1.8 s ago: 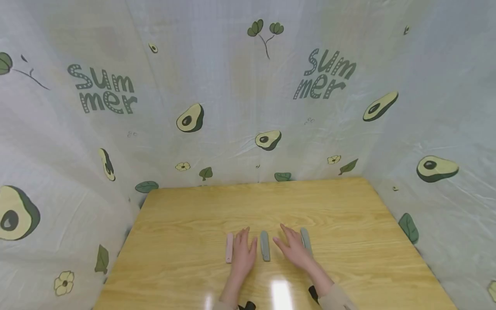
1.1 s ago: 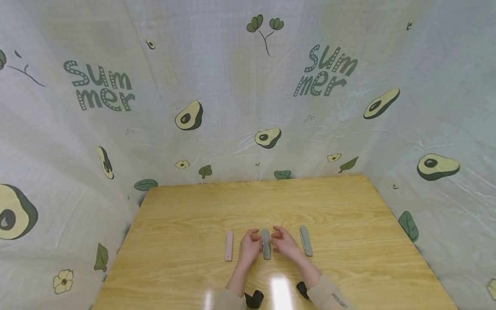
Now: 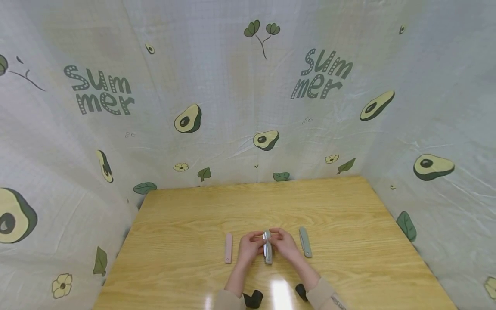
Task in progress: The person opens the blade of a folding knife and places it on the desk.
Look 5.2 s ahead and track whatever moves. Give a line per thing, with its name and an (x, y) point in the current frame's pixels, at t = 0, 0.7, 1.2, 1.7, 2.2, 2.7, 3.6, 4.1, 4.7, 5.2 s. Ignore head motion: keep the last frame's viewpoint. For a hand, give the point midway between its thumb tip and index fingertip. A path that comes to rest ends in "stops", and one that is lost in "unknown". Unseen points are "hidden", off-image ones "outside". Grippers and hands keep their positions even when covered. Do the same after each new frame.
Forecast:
green folding knife: (267, 247) (269, 245) (270, 245) (271, 244) (272, 244) (273, 243) (272, 241) (272, 240) (271, 237) (269, 234)
left hand: (267, 240) (268, 237) (268, 237) (267, 236) (266, 236) (262, 236) (253, 230) (250, 231) (248, 231) (245, 231)
right hand: (271, 238) (271, 234) (271, 234) (273, 233) (274, 232) (277, 230) (282, 229) (286, 229) (289, 227) (290, 227)

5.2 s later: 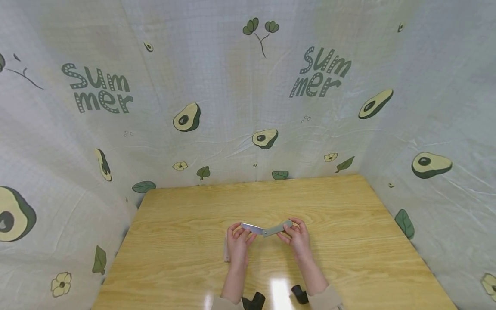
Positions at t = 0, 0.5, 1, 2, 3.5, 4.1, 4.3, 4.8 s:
left hand: (244, 229) (243, 230) (243, 230) (241, 230) (246, 236) (225, 237) (218, 240) (215, 246)
right hand: (289, 225) (290, 224) (291, 222) (288, 222) (284, 231) (255, 236) (246, 240) (233, 245)

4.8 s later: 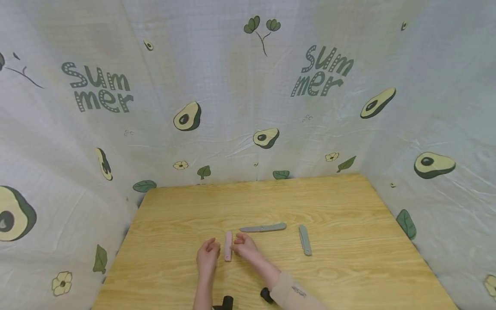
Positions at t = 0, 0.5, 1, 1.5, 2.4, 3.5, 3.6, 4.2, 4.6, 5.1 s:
pink folding knife: (229, 246) (228, 246) (235, 246) (251, 242) (265, 239) stops
left hand: (216, 245) (221, 247) (229, 244) (247, 238) (262, 234) (262, 235) (261, 235) (261, 235) stops
right hand: (234, 244) (234, 243) (239, 240) (250, 234) (265, 229) (266, 230) (267, 230) stops

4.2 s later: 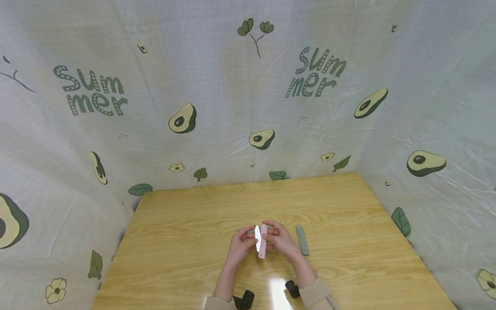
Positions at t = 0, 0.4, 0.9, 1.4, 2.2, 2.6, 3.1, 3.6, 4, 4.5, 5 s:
pink folding knife: (263, 241) (263, 242) (264, 242) (265, 241) (265, 241) (266, 241) (266, 239) (266, 238) (265, 236) (264, 233) (263, 230)
left hand: (258, 236) (256, 236) (254, 236) (253, 235) (249, 233) (248, 232) (246, 231) (245, 232) stops
right hand: (264, 231) (265, 231) (267, 230) (269, 229) (273, 227) (276, 228) (277, 228) (281, 226) (283, 226) (286, 226) (287, 227)

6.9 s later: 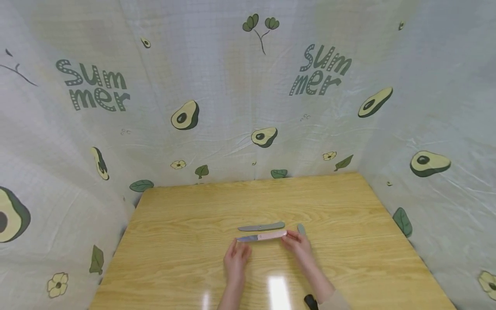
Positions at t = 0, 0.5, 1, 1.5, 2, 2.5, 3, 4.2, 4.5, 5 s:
green folding knife: (302, 232) (302, 232) (302, 232) (302, 232) (302, 232) (302, 232) (305, 237) (276, 243) stops
left hand: (239, 245) (240, 255) (240, 252) (274, 235) (298, 235) (300, 234) (302, 233) (275, 237) (271, 238) (271, 236)
right hand: (286, 237) (287, 251) (294, 245) (315, 235) (320, 232) (317, 233) (314, 234) (278, 234) (276, 234) (273, 234)

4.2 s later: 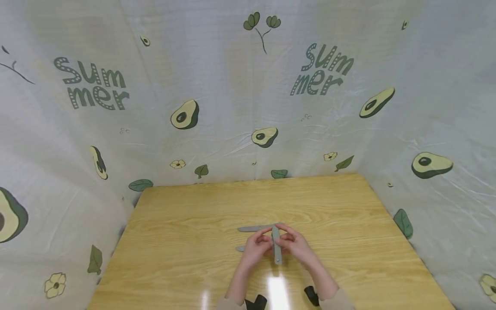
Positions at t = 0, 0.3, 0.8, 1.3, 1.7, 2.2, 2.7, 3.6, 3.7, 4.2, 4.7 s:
left hand: (275, 238) (271, 238) (271, 237) (269, 237) (267, 235) (264, 233) (261, 232) (257, 231) (257, 231) (254, 231) (252, 230)
right hand: (279, 235) (276, 235) (273, 235) (275, 233) (276, 232) (278, 231) (280, 231) (283, 229) (284, 230) (286, 229) (288, 229)

